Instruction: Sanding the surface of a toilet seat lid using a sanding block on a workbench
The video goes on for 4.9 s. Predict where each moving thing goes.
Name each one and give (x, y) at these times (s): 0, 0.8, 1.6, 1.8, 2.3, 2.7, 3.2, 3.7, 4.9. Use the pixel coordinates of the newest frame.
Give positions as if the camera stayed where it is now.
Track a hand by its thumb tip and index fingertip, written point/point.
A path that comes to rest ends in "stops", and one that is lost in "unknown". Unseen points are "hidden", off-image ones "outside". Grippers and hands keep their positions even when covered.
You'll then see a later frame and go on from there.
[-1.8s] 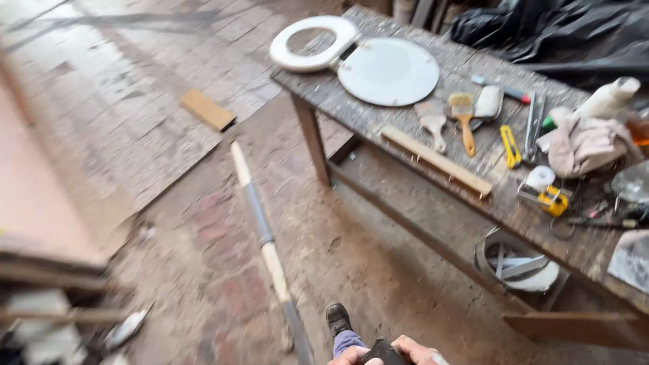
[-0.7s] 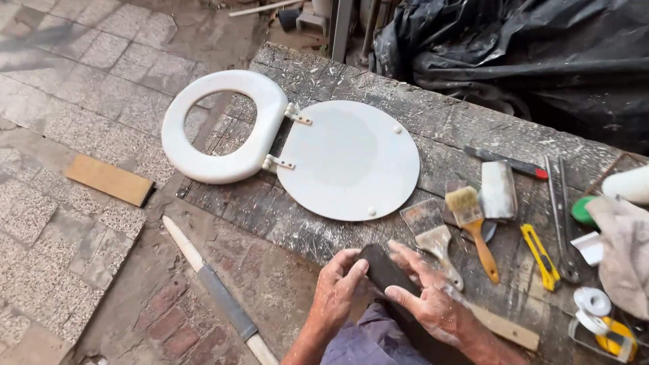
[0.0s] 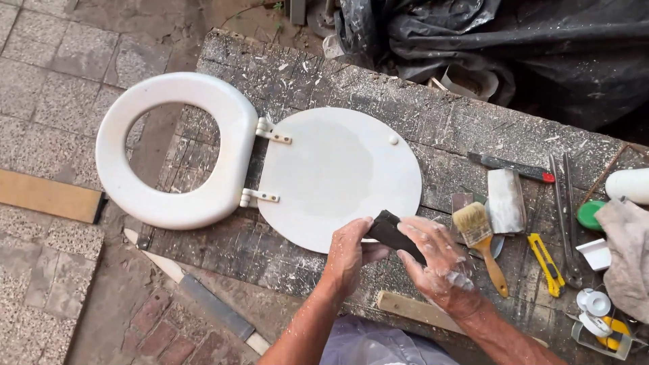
black sanding block: (396, 237) (384, 200) (364, 153) (380, 173) (383, 170) (372, 150) (363, 140) (345, 136) (340, 124)
left hand: (368, 221)/(375, 231) (350, 181)/(353, 184) (344, 190)/(322, 156) stops
right hand: (400, 248)/(400, 224) (399, 219)/(375, 197) (357, 171)/(347, 148) (377, 191)/(368, 174) (380, 187)/(373, 168) (363, 168)/(358, 146) (350, 155)/(346, 132) (340, 155)/(333, 140) (342, 141)/(340, 137)

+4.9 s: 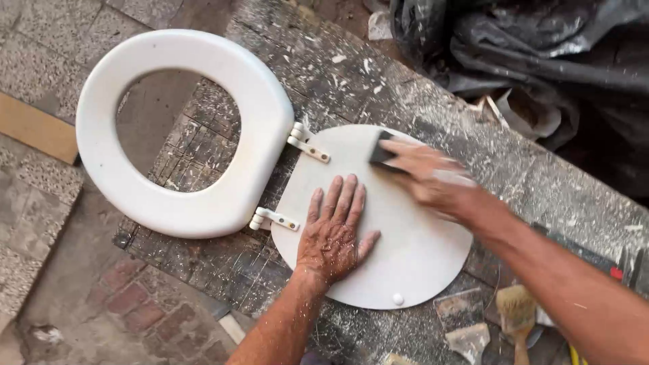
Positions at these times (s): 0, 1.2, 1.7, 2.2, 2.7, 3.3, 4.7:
black sanding block: (393, 154) (393, 130) (394, 128) (378, 126) (381, 136) (416, 140) (376, 122)
right hand: (392, 177)/(388, 168) (375, 139)/(390, 130) (378, 140)/(390, 130) (364, 137)/(375, 127) (362, 144)/(377, 133) (404, 144)/(411, 142) (368, 132)/(381, 116)

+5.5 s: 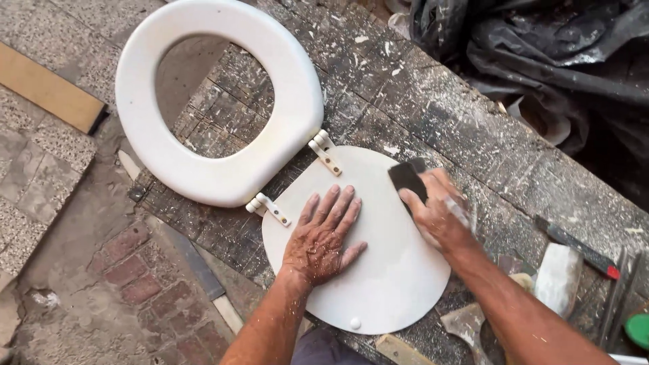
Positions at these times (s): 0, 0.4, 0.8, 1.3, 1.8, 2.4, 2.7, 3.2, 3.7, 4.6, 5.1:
black sanding block: (411, 186) (396, 165) (365, 142) (355, 138) (363, 138) (365, 144) (434, 199) (431, 221) (438, 248) (462, 290) (453, 240)
left hand: (367, 245)/(360, 199) (367, 245)/(360, 199) (366, 246)/(360, 200) (368, 245)/(361, 199) (368, 246)/(359, 198) (367, 246)/(361, 198) (366, 245)/(359, 198) (365, 244)/(359, 198) (363, 244)/(358, 197) (386, 217)/(364, 149) (361, 205)/(332, 154)
right hand: (403, 194)/(414, 185) (383, 177)/(394, 170) (358, 152)/(372, 142) (350, 151)/(363, 140) (355, 148)/(369, 139) (360, 152)/(373, 147) (419, 202)/(431, 201) (420, 219)/(437, 225) (427, 238)/(438, 239) (455, 279)/(461, 285) (439, 234)/(457, 244)

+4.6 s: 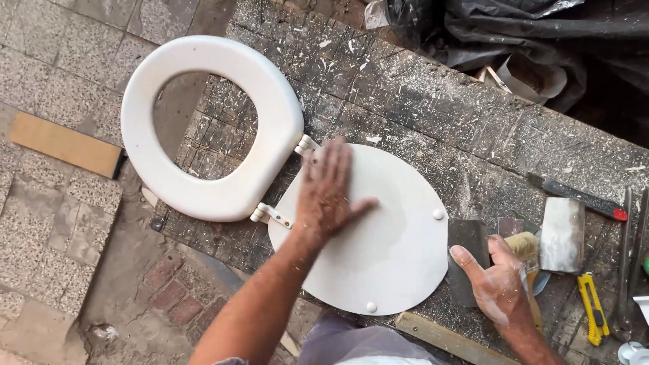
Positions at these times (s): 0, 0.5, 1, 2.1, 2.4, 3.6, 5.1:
black sanding block: (467, 259) (448, 214) (364, 141) (345, 145) (436, 211) (403, 201) (381, 238)
left hand: (381, 204)/(349, 145) (355, 197)/(319, 156) (349, 206)/(314, 167) (345, 204)/(313, 167) (346, 204)/(313, 166) (346, 201)/(312, 165) (344, 292)/(322, 254)
right hand: (458, 249)/(467, 255) (433, 210)/(454, 217) (356, 152)/(368, 142) (338, 154)/(353, 141) (420, 208)/(444, 209) (389, 200)/(406, 198) (373, 244)/(383, 238)

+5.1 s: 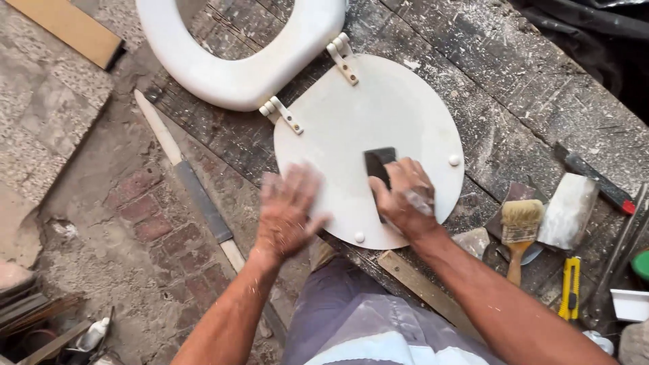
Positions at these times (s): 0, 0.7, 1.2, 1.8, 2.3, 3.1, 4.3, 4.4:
black sanding block: (382, 174) (398, 202) (367, 195) (351, 185) (339, 184) (349, 178) (381, 191) (384, 194)
left hand: (331, 218)/(320, 172) (288, 155)/(260, 129) (283, 155)/(261, 129) stops
right hand: (372, 180)/(384, 174) (387, 214)/(402, 207) (352, 201)/(372, 193) (331, 187)/(351, 189) (322, 177)/(338, 184) (329, 176)/(349, 179) (370, 204)/(383, 202) (374, 206)/(389, 206)

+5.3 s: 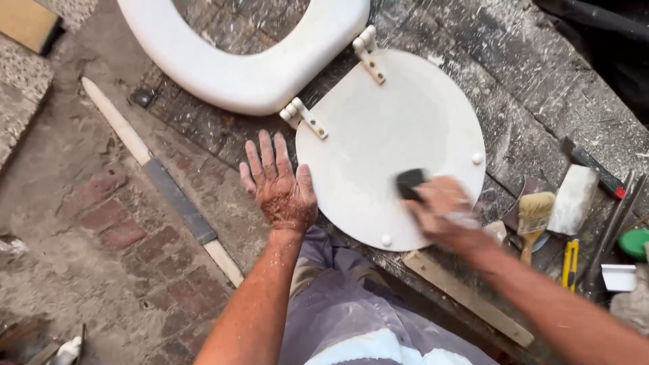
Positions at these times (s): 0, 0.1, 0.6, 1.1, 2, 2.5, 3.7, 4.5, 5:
black sanding block: (414, 188) (443, 196) (431, 197) (415, 192) (344, 189) (376, 207) (464, 195) (565, 215) (548, 225)
left hand: (305, 165)/(280, 135) (305, 166)/(279, 134) (304, 162)/(277, 134) (302, 162)/(277, 136) (302, 162)/(277, 133) (303, 165)/(279, 135) (303, 164)/(278, 135) (449, 305)/(448, 236) (455, 308)/(442, 232)
right hand: (404, 206)/(414, 206) (437, 206)/(448, 206) (426, 212)/(441, 218) (410, 209)/(421, 211) (346, 208)/(358, 204) (371, 223)/(387, 220) (456, 212)/(470, 223) (558, 208)/(560, 199) (535, 215)/(545, 226)

